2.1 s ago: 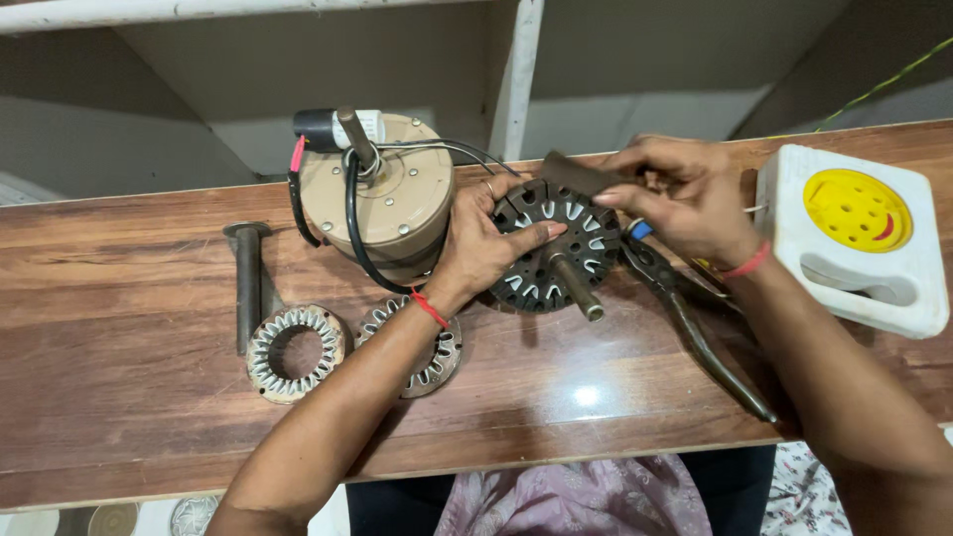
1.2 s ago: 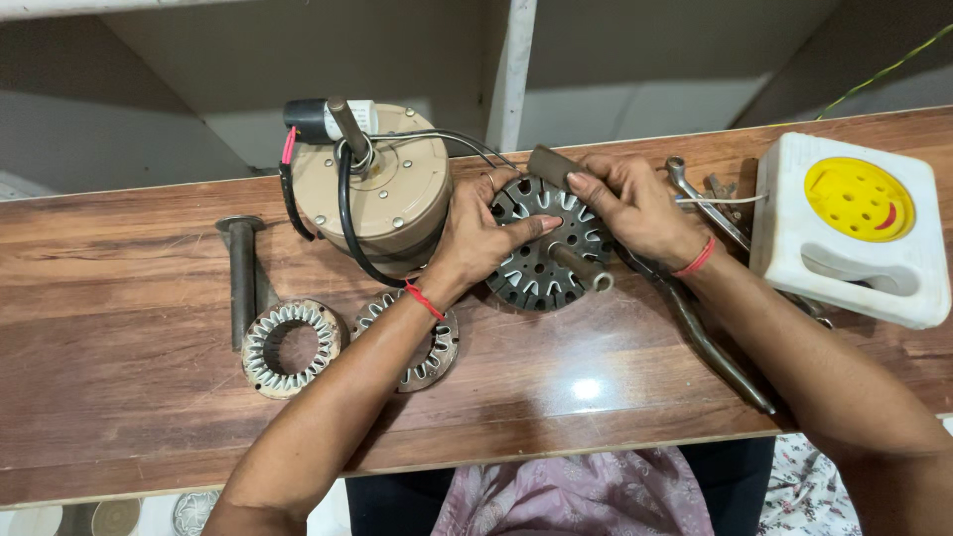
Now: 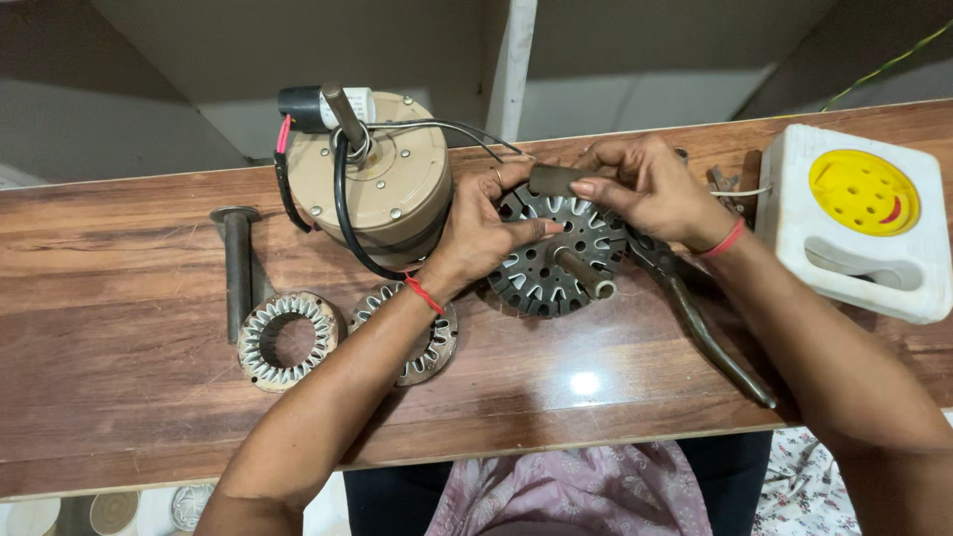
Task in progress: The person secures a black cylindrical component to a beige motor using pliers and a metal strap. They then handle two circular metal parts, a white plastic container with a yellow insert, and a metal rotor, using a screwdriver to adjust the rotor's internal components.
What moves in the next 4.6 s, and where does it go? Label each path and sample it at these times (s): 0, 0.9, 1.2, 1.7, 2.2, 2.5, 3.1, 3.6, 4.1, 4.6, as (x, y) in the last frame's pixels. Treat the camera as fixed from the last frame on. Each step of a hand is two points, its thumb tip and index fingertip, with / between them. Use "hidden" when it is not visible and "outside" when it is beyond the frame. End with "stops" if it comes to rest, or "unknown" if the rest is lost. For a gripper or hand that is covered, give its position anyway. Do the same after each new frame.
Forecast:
slotted metal rotor with shaft: (554, 249) (553, 254) (553, 251) (549, 232) (550, 230) (552, 228) (542, 229) (553, 235) stops
dark brown sandpaper strip: (558, 180) (543, 166) (543, 163) (587, 134) (597, 116) (597, 111) (561, 171) (552, 192) stops
left hand: (555, 232)/(557, 173) (550, 238)/(546, 174) (553, 234)/(545, 170) (555, 229)/(548, 179) (557, 231)/(549, 174) (555, 233)/(546, 182) (551, 225)/(538, 171) (563, 239)/(550, 181) stops
right hand: (574, 192)/(576, 194) (568, 173)/(568, 195) (570, 171)/(568, 191) (613, 141)/(601, 158) (618, 136)/(620, 164) (619, 125)/(619, 143) (576, 170)/(583, 166) (578, 189)/(578, 181) (580, 189)/(572, 178) (574, 189)/(573, 176)

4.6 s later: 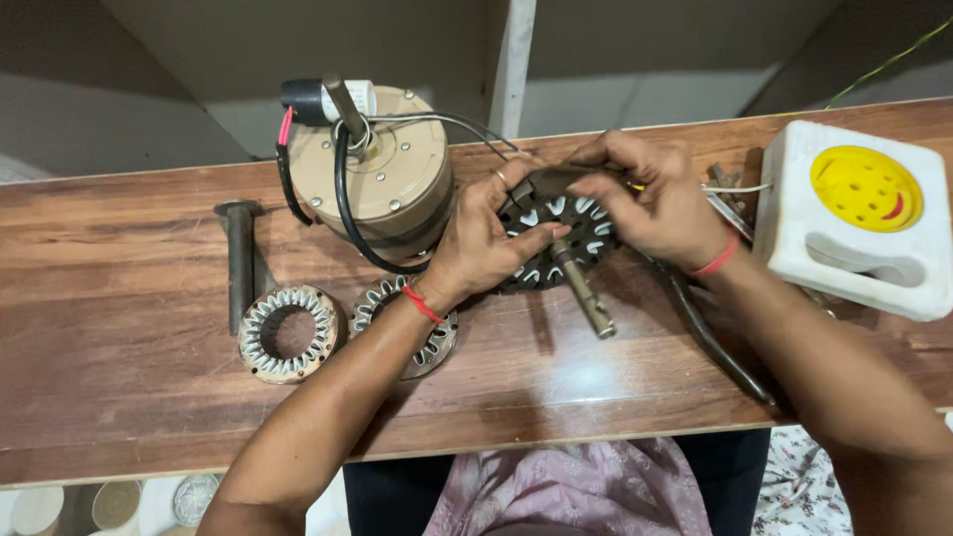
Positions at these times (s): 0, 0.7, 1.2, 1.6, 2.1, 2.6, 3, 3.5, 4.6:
dark brown sandpaper strip: (560, 180) (579, 137) (590, 118) (597, 105) (561, 146) (574, 150) (573, 155) (556, 160) (620, 116)
left hand: (563, 232)/(556, 172) (555, 219)/(544, 167) (569, 241)/(558, 165) (557, 213)/(536, 165) (555, 207)/(532, 153) (559, 214)/(541, 154) (561, 214)/(543, 152) (562, 213)/(539, 153) (574, 226)/(551, 174)
right hand: (578, 181)/(577, 168) (597, 152)/(597, 156) (620, 139)/(623, 158) (614, 129)/(619, 127) (581, 157)/(593, 147) (592, 155)/(607, 155) (601, 157)/(613, 164) (578, 161)/(598, 158) (643, 102)/(622, 111)

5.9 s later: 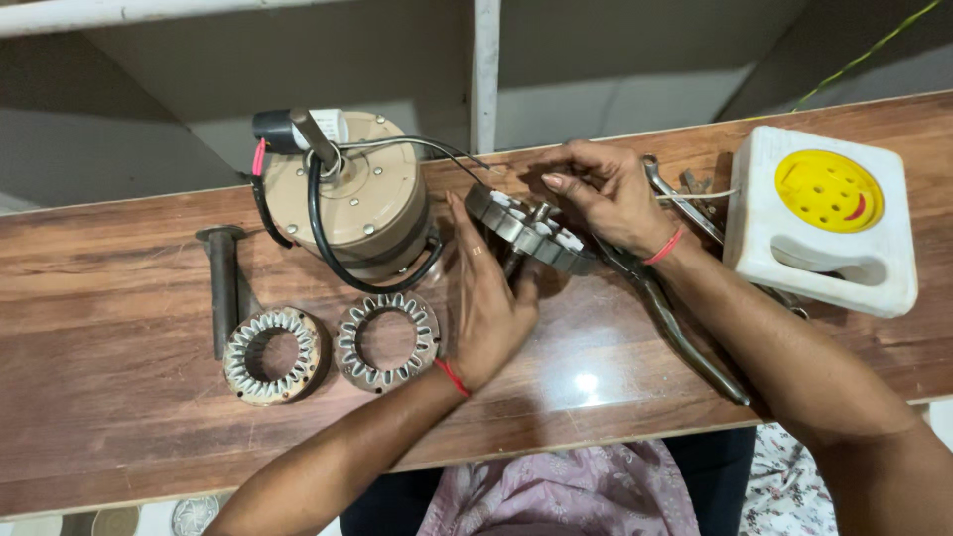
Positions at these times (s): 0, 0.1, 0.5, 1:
slotted metal rotor with shaft: (529, 231) (537, 234) (530, 211) (539, 220)
left hand: (535, 271)/(448, 189) (525, 275)/(476, 218) (550, 246)/(532, 239) (580, 210)/(497, 166)
right hand: (550, 180)/(538, 167) (551, 179)/(538, 170) (565, 187)/(550, 178) (596, 211)/(564, 201)

